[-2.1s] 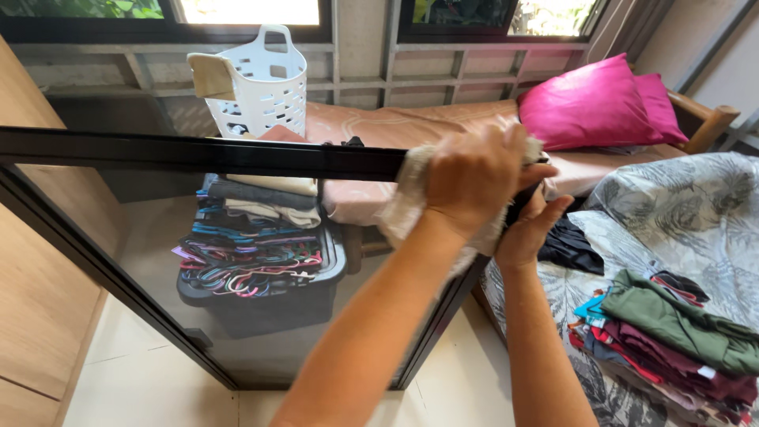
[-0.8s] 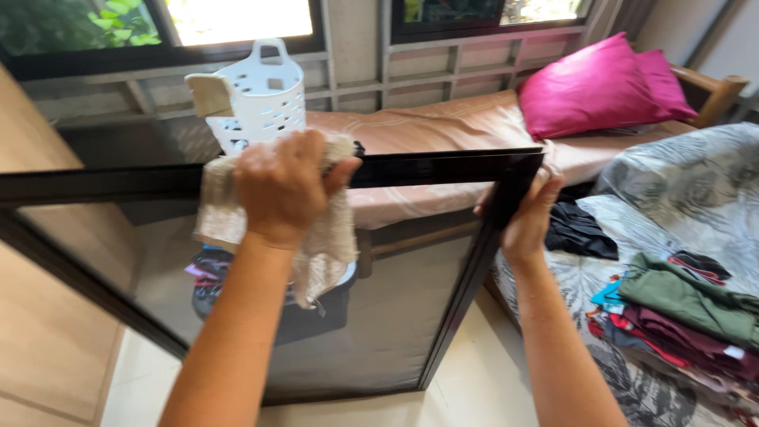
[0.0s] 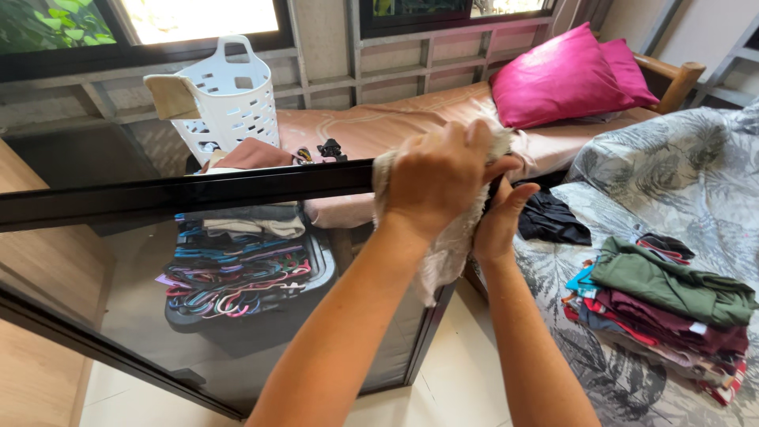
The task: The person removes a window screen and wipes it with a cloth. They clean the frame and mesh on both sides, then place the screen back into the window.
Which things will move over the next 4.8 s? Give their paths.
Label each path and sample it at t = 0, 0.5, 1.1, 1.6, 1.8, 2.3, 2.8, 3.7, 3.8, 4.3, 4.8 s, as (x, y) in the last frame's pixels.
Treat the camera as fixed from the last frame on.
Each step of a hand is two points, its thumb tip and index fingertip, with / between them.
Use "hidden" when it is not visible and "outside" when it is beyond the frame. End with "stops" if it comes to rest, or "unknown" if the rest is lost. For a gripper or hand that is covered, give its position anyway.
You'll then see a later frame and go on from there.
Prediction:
black-framed window screen: (267, 279) (284, 280) (279, 283) (272, 280) (267, 284) (275, 282) (278, 286) (286, 290) (292, 293) (358, 303) (358, 298)
beige cleaning cloth: (448, 219) (221, 232) (207, 243) (431, 213) (440, 218) (233, 247) (141, 256) (316, 238) (257, 238) (310, 249) (284, 257)
left hand: (521, 160)/(472, 136) (252, 174)/(211, 170) (249, 179)/(208, 182) (516, 162)/(459, 144) (520, 165)/(465, 144) (282, 193)/(234, 168) (209, 195)/(156, 183) (362, 178)/(322, 152) (304, 178)/(260, 164) (361, 183)/(316, 159) (338, 187)/(295, 171)
right hand: (539, 187)/(474, 157) (546, 186)/(477, 184) (531, 180)/(469, 181) (529, 185)/(477, 158) (528, 185)/(481, 158) (531, 179)/(479, 178) (542, 182)/(482, 177) (512, 168)/(487, 184) (533, 165)/(505, 186) (596, 160)/(609, 145) (363, 156)/(393, 179)

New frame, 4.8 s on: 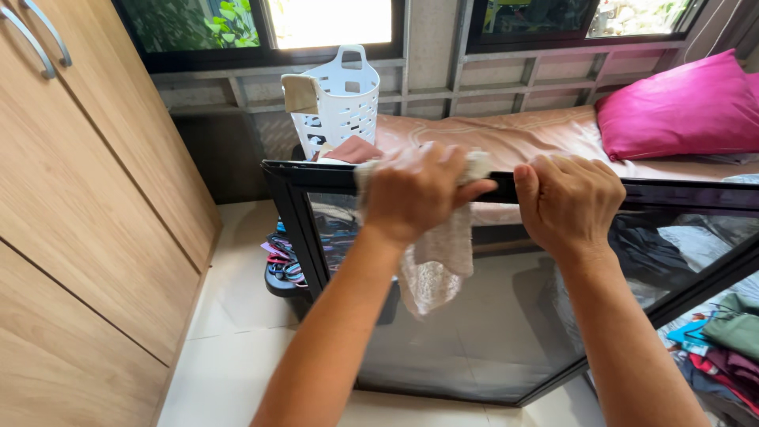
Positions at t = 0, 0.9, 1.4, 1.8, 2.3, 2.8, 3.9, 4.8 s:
black-framed window screen: (486, 279) (508, 275) (495, 276) (496, 287) (500, 286) (487, 277) (488, 276) (508, 275)
beige cleaning cloth: (433, 231) (369, 216) (237, 169) (286, 85) (260, 213) (308, 204) (372, 213) (396, 189)
left hand: (495, 182)/(454, 164) (388, 142)/(359, 145) (116, 99)/(180, 122) (182, 9)/outside (260, 211)/(222, 183) (370, 201)/(319, 173) (444, 220)/(407, 186) (464, 189)/(452, 162)
right hand: (519, 160)/(536, 184) (533, 153)/(551, 185) (529, 149)/(552, 185) (522, 155)/(543, 185) (525, 152)/(547, 184) (525, 149)/(550, 188) (525, 148)/(547, 183) (520, 156)/(532, 176)

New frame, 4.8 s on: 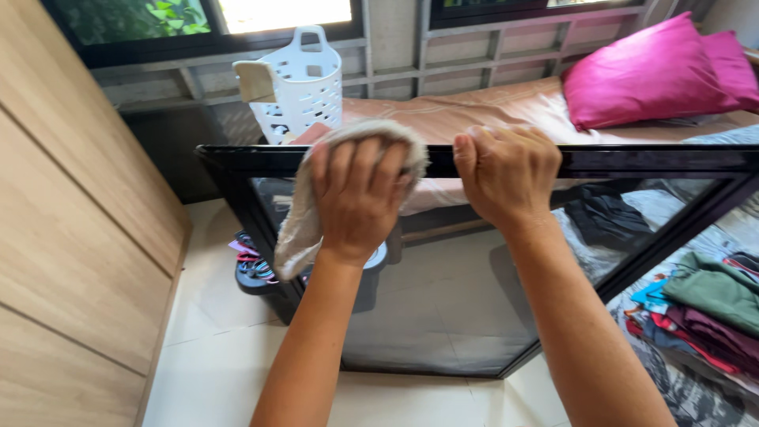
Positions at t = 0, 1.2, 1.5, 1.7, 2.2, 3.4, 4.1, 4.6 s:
black-framed window screen: (457, 255) (439, 232) (433, 241) (418, 241) (426, 256) (424, 250) (436, 256) (431, 279)
beige cleaning cloth: (338, 178) (565, 171) (597, 173) (521, 185) (350, 184) (561, 184) (310, 191) (326, 209)
left hand: (408, 172)/(393, 146) (714, 171)/(659, 148) (737, 182)/(693, 153) (653, 185)/(606, 157) (420, 171)/(375, 146) (688, 180)/(643, 153) (369, 159)/(324, 151) (375, 158)/(331, 167)
right hand: (458, 134)/(474, 153) outside/(720, 156) outside/(726, 164) outside/(731, 165) outside/(734, 172) outside/(722, 163) outside/(740, 162) (457, 205)/(488, 180)

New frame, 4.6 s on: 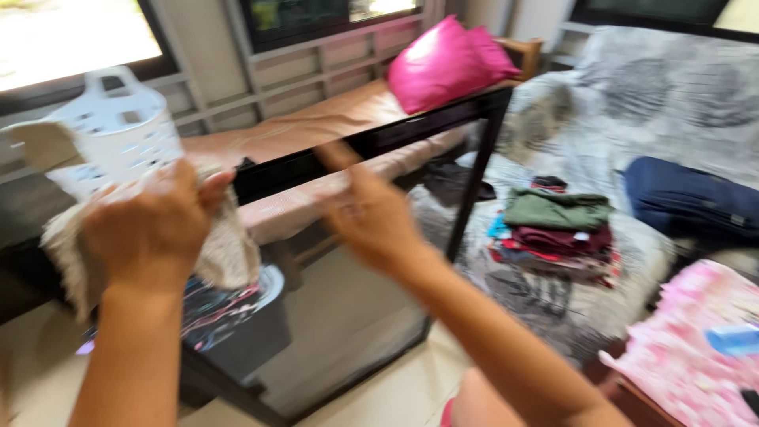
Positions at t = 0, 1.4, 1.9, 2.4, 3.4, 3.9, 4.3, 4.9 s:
black-framed window screen: (326, 267) (371, 261) (402, 261) (398, 247) (428, 209) (433, 218) (380, 233) (324, 265)
beige cleaning cloth: (190, 237) (125, 260) (260, 245) (247, 223) (347, 178) (311, 178) (254, 183) (316, 144)
left hand: (226, 168)/(180, 193) (26, 186)/(80, 193) (192, 185)/(211, 189) (212, 194)/(214, 191) (325, 162)/(320, 152) (335, 196)/(307, 180) (286, 203)/(249, 191) (349, 171)/(338, 139)
right hand: (324, 190)/(343, 159) (360, 150)/(376, 141) (386, 141)/(385, 100) (377, 140)/(356, 101) (435, 121)/(442, 97) (450, 128)/(449, 102) (412, 147)/(408, 116) (353, 185)/(357, 156)

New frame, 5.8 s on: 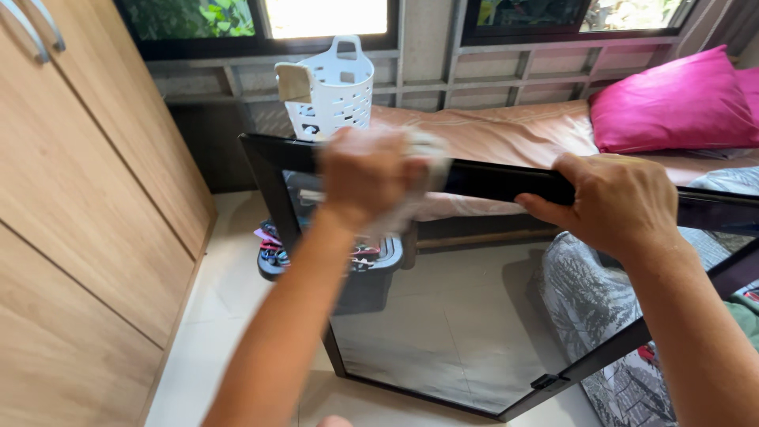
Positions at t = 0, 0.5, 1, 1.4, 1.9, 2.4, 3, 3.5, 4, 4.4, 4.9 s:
black-framed window screen: (463, 279) (462, 275) (467, 271) (484, 278) (468, 273) (475, 269) (481, 263) (481, 262) (474, 263) (480, 263) (455, 271)
beige cleaning cloth: (403, 178) (482, 190) (338, 180) (332, 175) (561, 199) (725, 230) outside outside outside (706, 220) (445, 191)
left hand: (423, 154)/(403, 143) (529, 164)/(493, 153) (351, 146)/(316, 155) (344, 146)/(309, 154) (622, 209)/(591, 156) outside outside/(758, 190) outside/(747, 195) outside/(758, 192) outside/(711, 187) (488, 163)/(435, 162)
right hand: (525, 199)/(566, 190) (542, 198)/(583, 182) (533, 200)/(576, 187) outside outside/(754, 220) outside/(744, 213) outside/(740, 206) outside/(748, 197) outside/(749, 198) outside/(747, 209) outside

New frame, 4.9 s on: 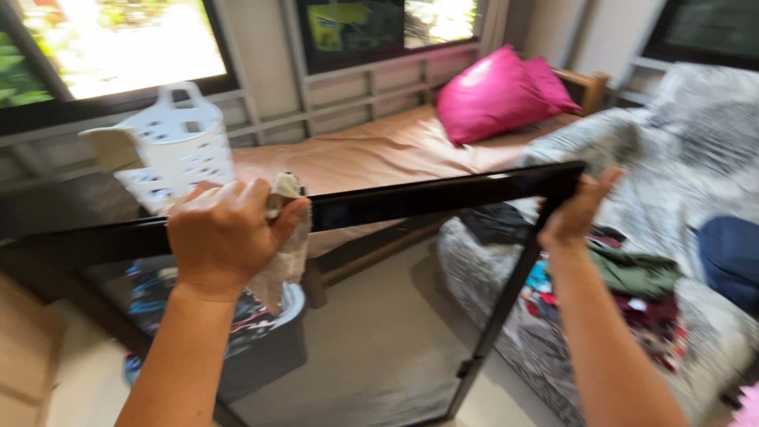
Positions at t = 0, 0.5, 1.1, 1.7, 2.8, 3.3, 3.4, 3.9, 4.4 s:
black-framed window screen: (326, 308) (307, 340) (306, 341) (294, 336) (302, 336) (307, 337) (304, 337) (304, 335) (308, 341)
beige cleaning cloth: (275, 237) (212, 247) outside (98, 276) (59, 252) (105, 295) (124, 311) (120, 309) (190, 352)
left hand: (309, 198)/(259, 209) (233, 198)/(207, 205) outside (28, 253)/(50, 248) outside (31, 263)/(72, 256) (46, 288)/(89, 276) (72, 283)/(78, 273) (172, 331)/(150, 325)
right hand: (621, 174)/(562, 185) (336, 191)/(336, 160) (229, 215)/(272, 208) (234, 211)/(281, 212) (231, 214)/(279, 212) (232, 214)/(281, 214) (232, 214)/(280, 215) (237, 213)/(283, 210) (231, 215)/(283, 215)

